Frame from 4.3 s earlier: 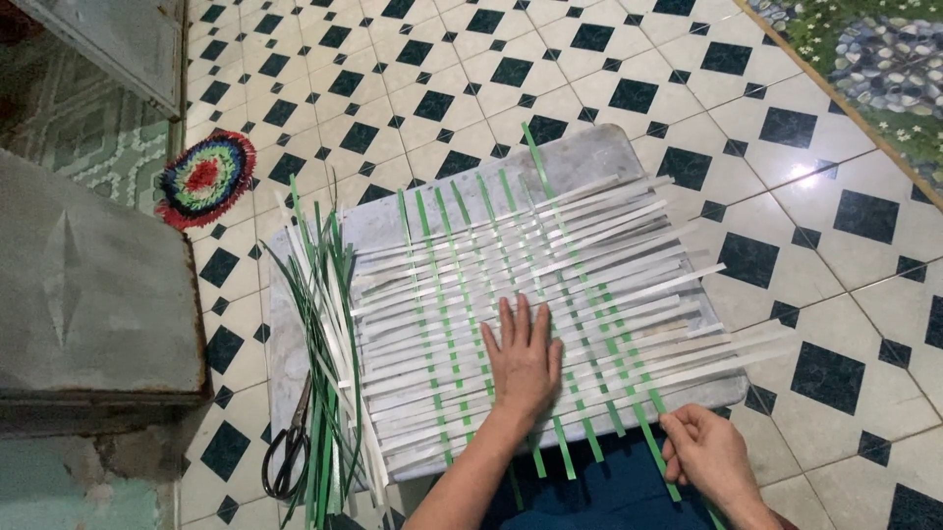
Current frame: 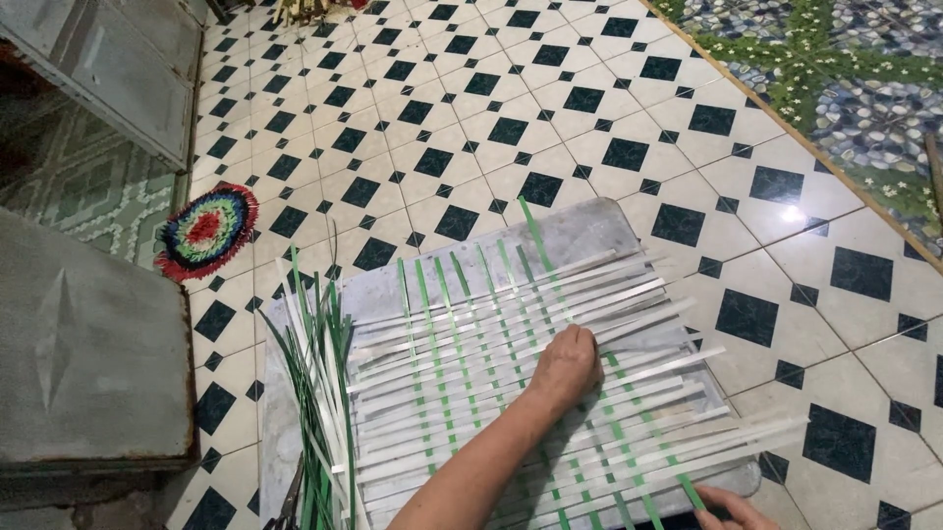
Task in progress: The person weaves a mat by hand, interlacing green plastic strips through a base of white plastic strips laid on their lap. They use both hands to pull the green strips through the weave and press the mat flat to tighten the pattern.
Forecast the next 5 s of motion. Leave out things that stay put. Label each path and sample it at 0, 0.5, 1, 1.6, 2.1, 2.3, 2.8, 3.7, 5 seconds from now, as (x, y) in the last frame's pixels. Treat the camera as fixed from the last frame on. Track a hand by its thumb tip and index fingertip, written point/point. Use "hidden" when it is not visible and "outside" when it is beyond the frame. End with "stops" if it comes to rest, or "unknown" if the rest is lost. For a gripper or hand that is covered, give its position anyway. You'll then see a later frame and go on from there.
long green plastic strip: (611, 361) (616, 355) (623, 359) (632, 373) (623, 365) (626, 360) (627, 361) (631, 361) (644, 370)
left hand: (582, 353)/(586, 351) (583, 353)/(586, 352) (580, 349)/(584, 355) (578, 350)/(587, 349) (581, 350)/(586, 348) (596, 347)/(591, 350) (582, 346)/(581, 345) (575, 352)/(583, 347) (595, 338)/(594, 344)

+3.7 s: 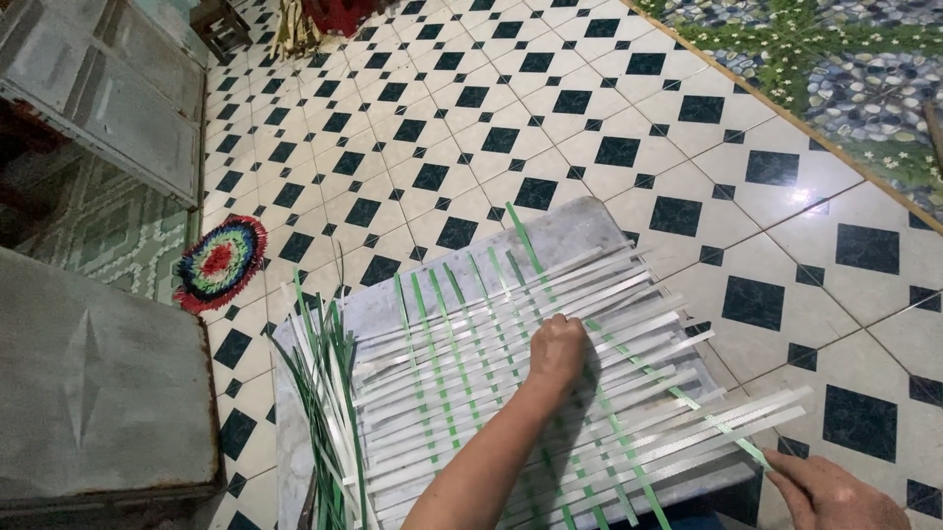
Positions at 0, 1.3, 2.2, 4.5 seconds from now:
left hand: (563, 342)/(570, 337) (580, 327)/(579, 332) (567, 326)/(579, 325) (552, 330)/(552, 327)
right hand: (766, 481)/(758, 453) (780, 494)/(766, 467) (780, 485)/(769, 461) (743, 497)/(742, 466)

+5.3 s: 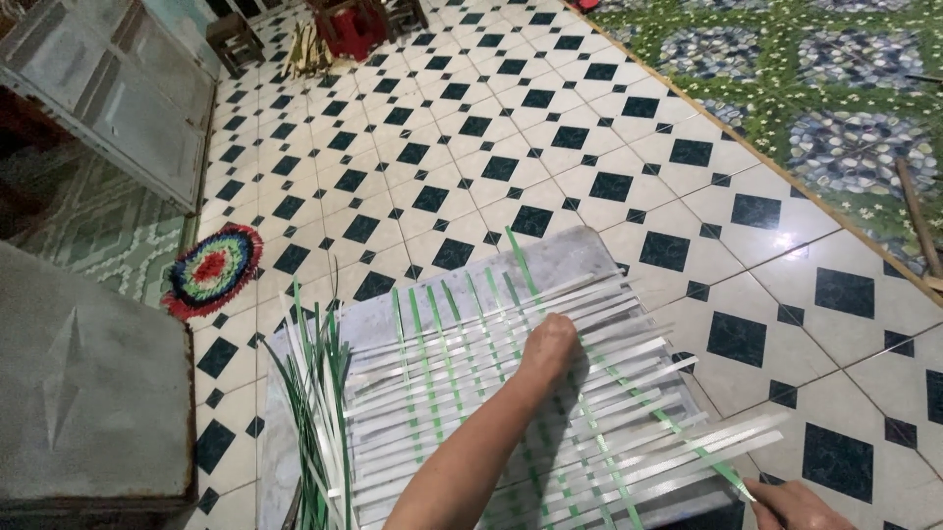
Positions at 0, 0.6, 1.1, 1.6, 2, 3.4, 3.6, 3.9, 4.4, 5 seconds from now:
long green plastic strip: (607, 368) (605, 362) (604, 365) (612, 365) (615, 366) (610, 352) (610, 353) (611, 356) (637, 359) (619, 346)
left hand: (554, 341)/(562, 337) (567, 337)/(563, 331) (561, 334)/(560, 337) (554, 343)/(561, 331) (557, 337)/(566, 332) (563, 319)/(559, 319) (562, 324)/(558, 322) (555, 329)/(558, 326) (568, 320)/(575, 319) (564, 318)/(569, 314)
right hand: (751, 510)/(731, 481) (726, 516)/(717, 493) (725, 519)/(717, 490) (732, 510)/(719, 477) (738, 505)/(716, 469) (714, 504)/(714, 480) (726, 506)/(722, 487) (745, 498)/(733, 483) (768, 494)/(755, 472) (741, 489)/(729, 471)

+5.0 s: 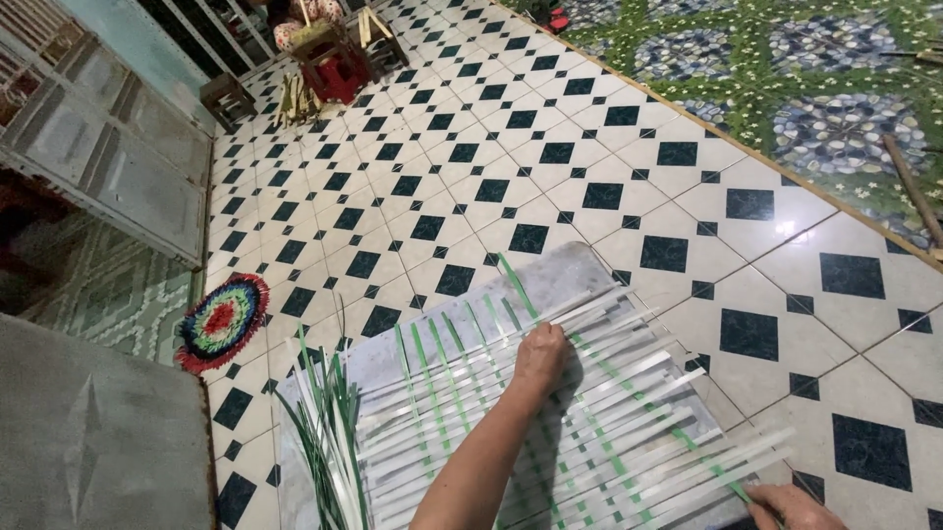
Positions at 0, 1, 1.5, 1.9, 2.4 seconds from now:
right hand: (752, 511)/(737, 493) (738, 511)/(733, 505) (735, 512)/(729, 496) (732, 506)/(730, 506) (726, 505)/(723, 486)

